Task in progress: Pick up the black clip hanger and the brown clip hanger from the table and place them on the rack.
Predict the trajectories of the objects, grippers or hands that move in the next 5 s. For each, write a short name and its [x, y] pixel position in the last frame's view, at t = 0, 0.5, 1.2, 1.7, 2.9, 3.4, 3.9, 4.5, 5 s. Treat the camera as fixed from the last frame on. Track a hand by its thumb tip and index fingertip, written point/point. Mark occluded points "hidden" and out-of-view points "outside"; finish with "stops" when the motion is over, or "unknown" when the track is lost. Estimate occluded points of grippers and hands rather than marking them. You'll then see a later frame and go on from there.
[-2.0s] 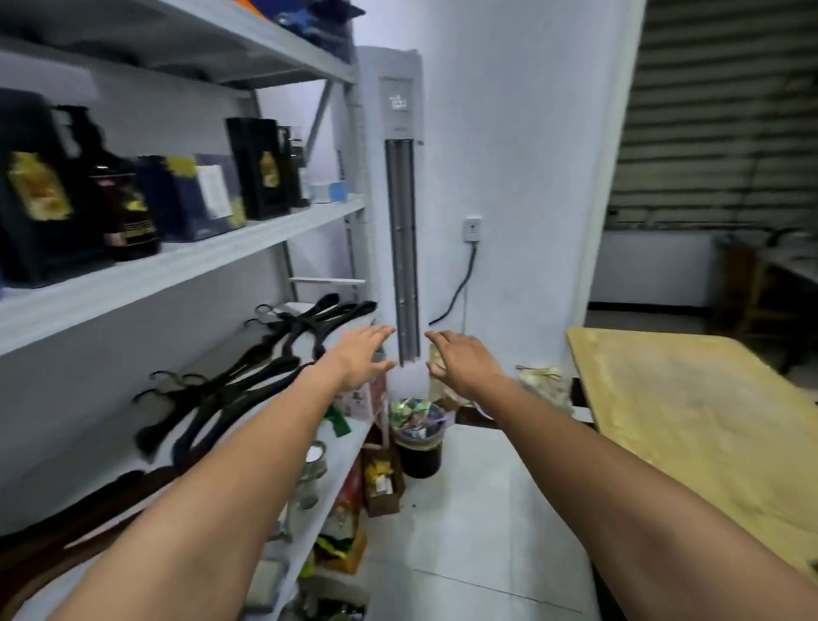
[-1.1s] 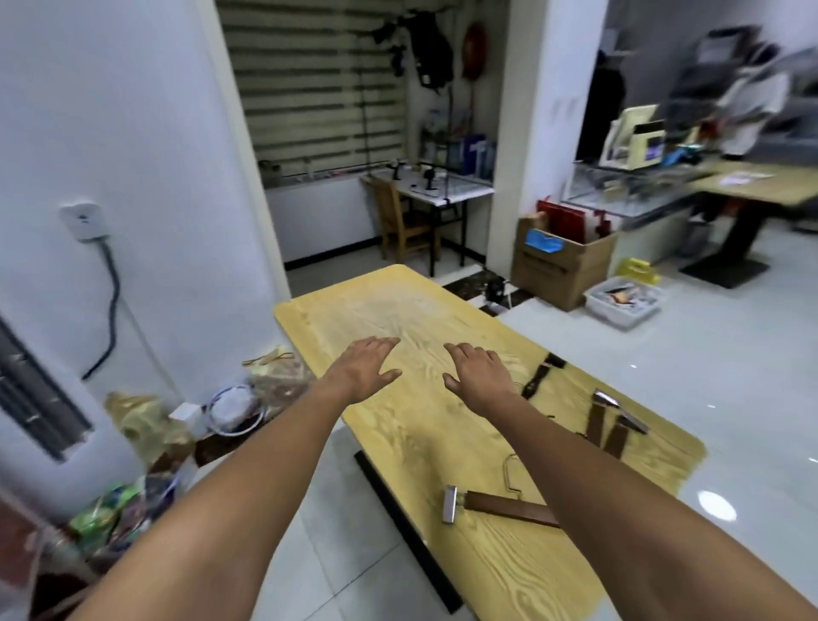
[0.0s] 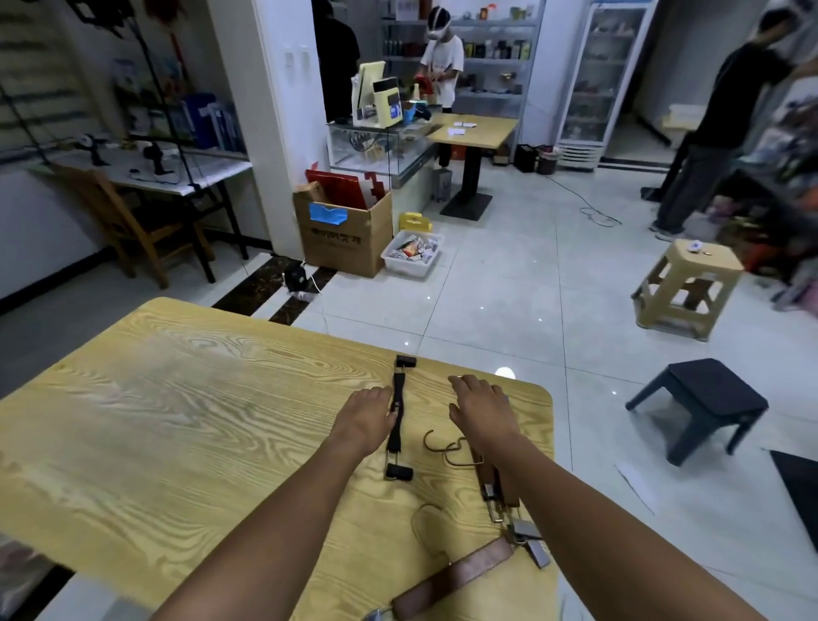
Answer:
black clip hanger: [397, 412] [397, 412] [399, 405] [390, 412] [342, 460] [335, 460] [308, 458] [205, 500] outside
brown clip hanger: [454, 577] [454, 577] [454, 577] [454, 577] [457, 574] [450, 577] [419, 578] [388, 601] outside
left hand: [395, 406]/[390, 382] [388, 413]/[374, 397] [408, 424]/[390, 420] [384, 433]/[377, 421] [348, 464]/[325, 464] [340, 465]/[317, 468] [313, 463]/[287, 467] [214, 506]/[176, 508] outside
right hand: [452, 402]/[451, 373] [420, 388]/[416, 364] [422, 399]/[409, 382] [428, 394]/[416, 378] [451, 582]/[447, 535] [454, 583]/[439, 551] [425, 580]/[412, 552] [382, 596]/[366, 556] outside

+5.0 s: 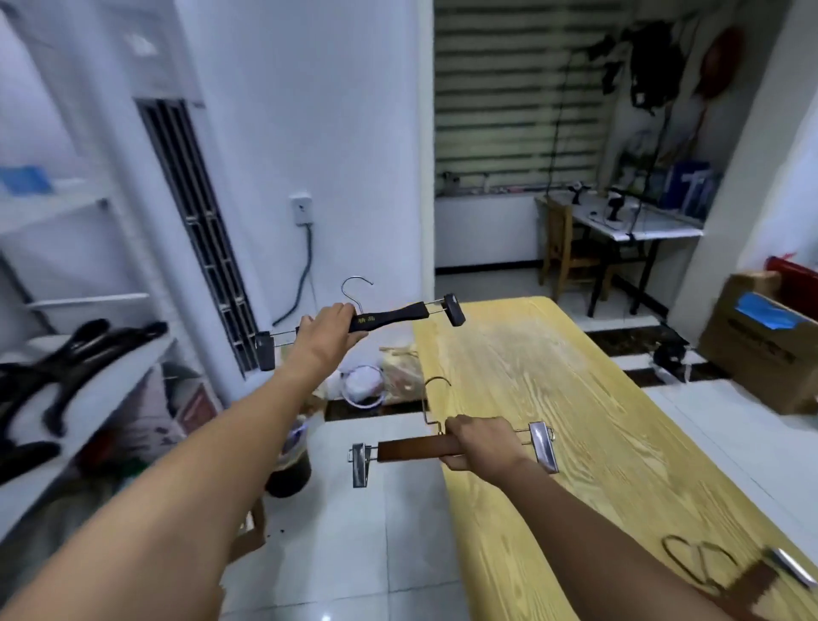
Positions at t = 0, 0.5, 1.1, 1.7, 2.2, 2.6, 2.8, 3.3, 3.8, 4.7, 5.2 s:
black clip hanger: [363, 321] [97, 396] hidden hidden hidden hidden hidden hidden hidden hidden hidden
brown clip hanger: [437, 446] [278, 480] outside hidden hidden hidden hidden hidden hidden hidden hidden
left hand: [366, 326]/[351, 317] [108, 408]/[75, 398] unknown
right hand: [443, 449]/[453, 433] [286, 484]/[287, 451] outside outside unknown

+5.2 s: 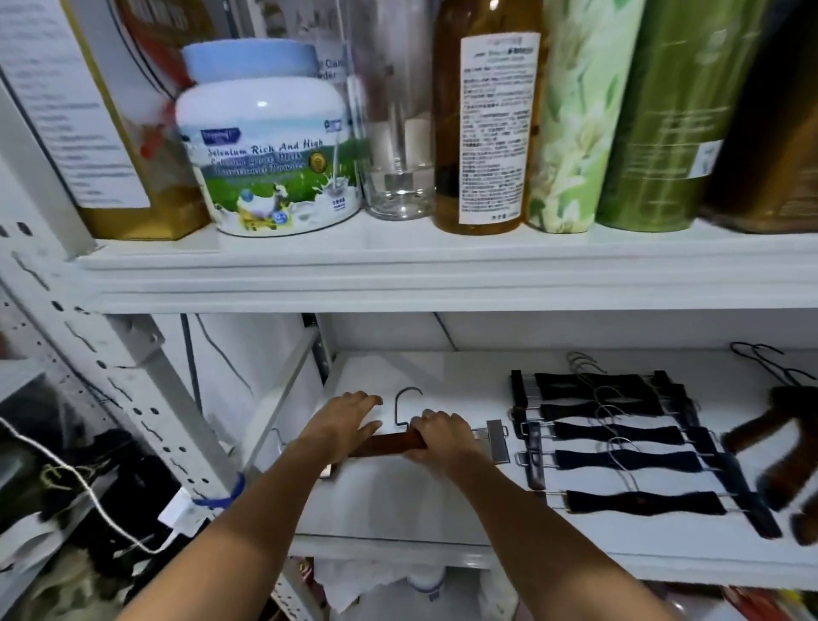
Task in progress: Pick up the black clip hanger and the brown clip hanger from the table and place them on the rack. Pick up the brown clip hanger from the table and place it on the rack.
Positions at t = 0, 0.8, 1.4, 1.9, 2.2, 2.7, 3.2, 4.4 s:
brown clip hanger: [404, 442] [418, 435] [397, 458] [397, 458] hidden hidden hidden hidden
left hand: [381, 416]/[382, 394] [407, 394]/[408, 360] [661, 374]/[656, 321] outside unknown
right hand: [405, 447]/[414, 426] [437, 410]/[445, 382] [706, 388]/[703, 333] outside unknown

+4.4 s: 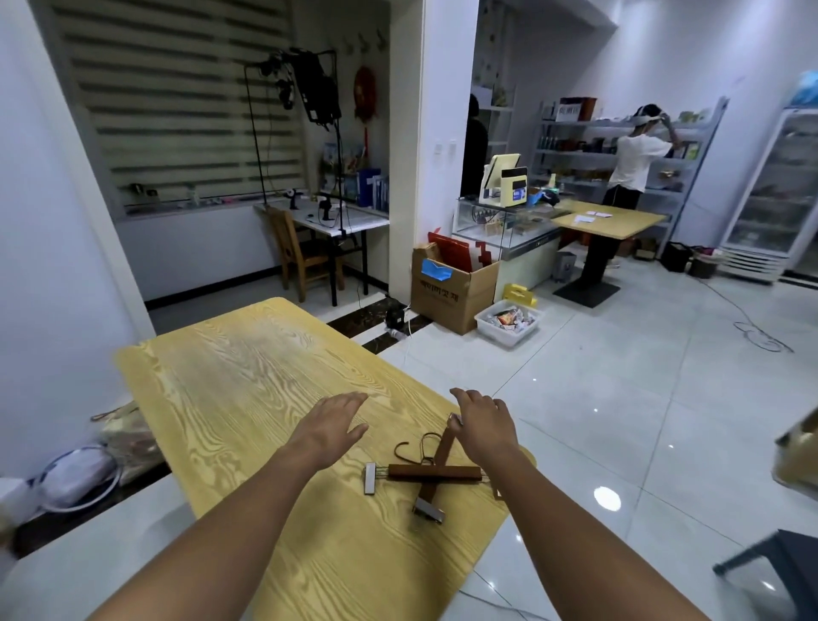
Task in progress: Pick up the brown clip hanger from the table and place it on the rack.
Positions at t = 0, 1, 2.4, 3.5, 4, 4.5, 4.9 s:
brown clip hanger: [435, 474] [443, 463] [383, 463] [352, 427] [321, 397] [191, 394] outside
brown clip hanger: [440, 458] [440, 458] [440, 458] [434, 467] [398, 434] [305, 426] [148, 504]
left hand: [368, 419]/[367, 386] [432, 453]/[424, 432] [382, 469]/[370, 464] [355, 433]/[337, 425] [319, 405]/[303, 395] [188, 409]/[162, 397] outside
right hand: [454, 413]/[454, 386] [456, 426]/[444, 409] [454, 410]/[442, 399] [442, 459]/[433, 452] [403, 440]/[400, 428] [305, 433]/[310, 415] [159, 503]/[168, 474]

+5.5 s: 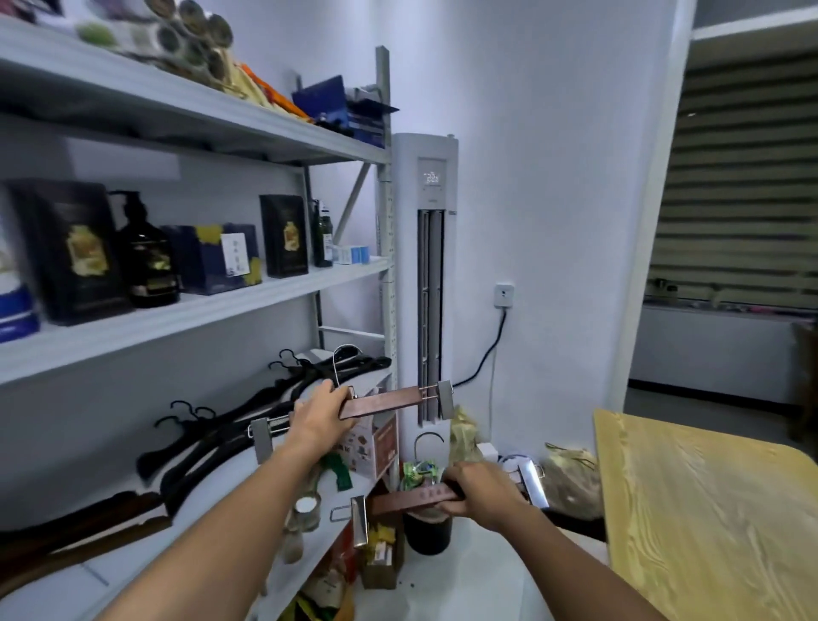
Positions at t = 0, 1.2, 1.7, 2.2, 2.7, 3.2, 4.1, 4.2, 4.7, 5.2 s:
brown clip hanger: [360, 406] outside hidden hidden hidden hidden hidden hidden hidden hidden
brown clip hanger: [431, 494] outside outside outside hidden hidden hidden hidden hidden hidden
left hand: [359, 415]/[348, 395] outside unknown
right hand: [439, 499]/[450, 486] outside outside unknown

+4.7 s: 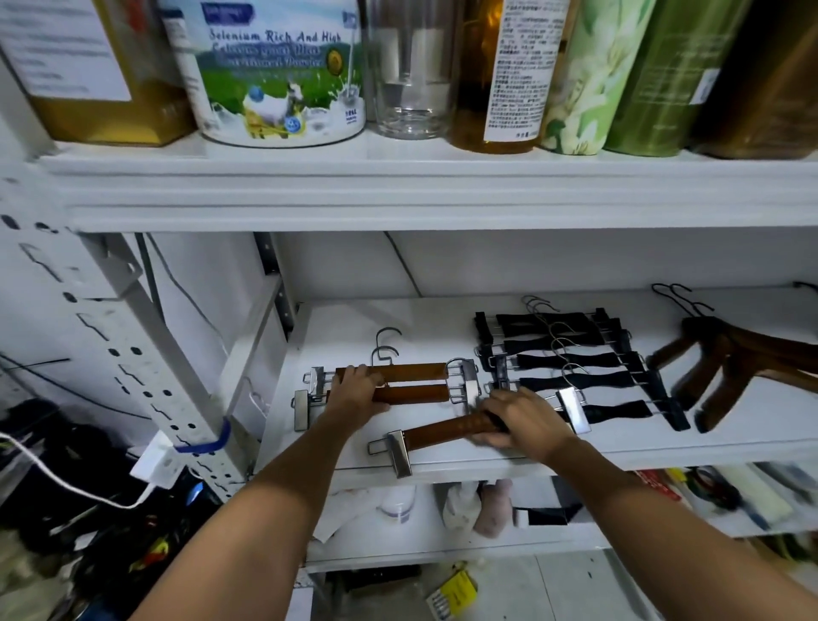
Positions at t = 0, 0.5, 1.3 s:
brown clip hanger: [470, 424] [398, 424] [395, 426]
left hand: [388, 401]/[382, 377] [352, 389]/[345, 368] [373, 422]/[353, 377]
right hand: [471, 434]/[474, 409] [393, 435]/[403, 412] [399, 422]/[419, 374]

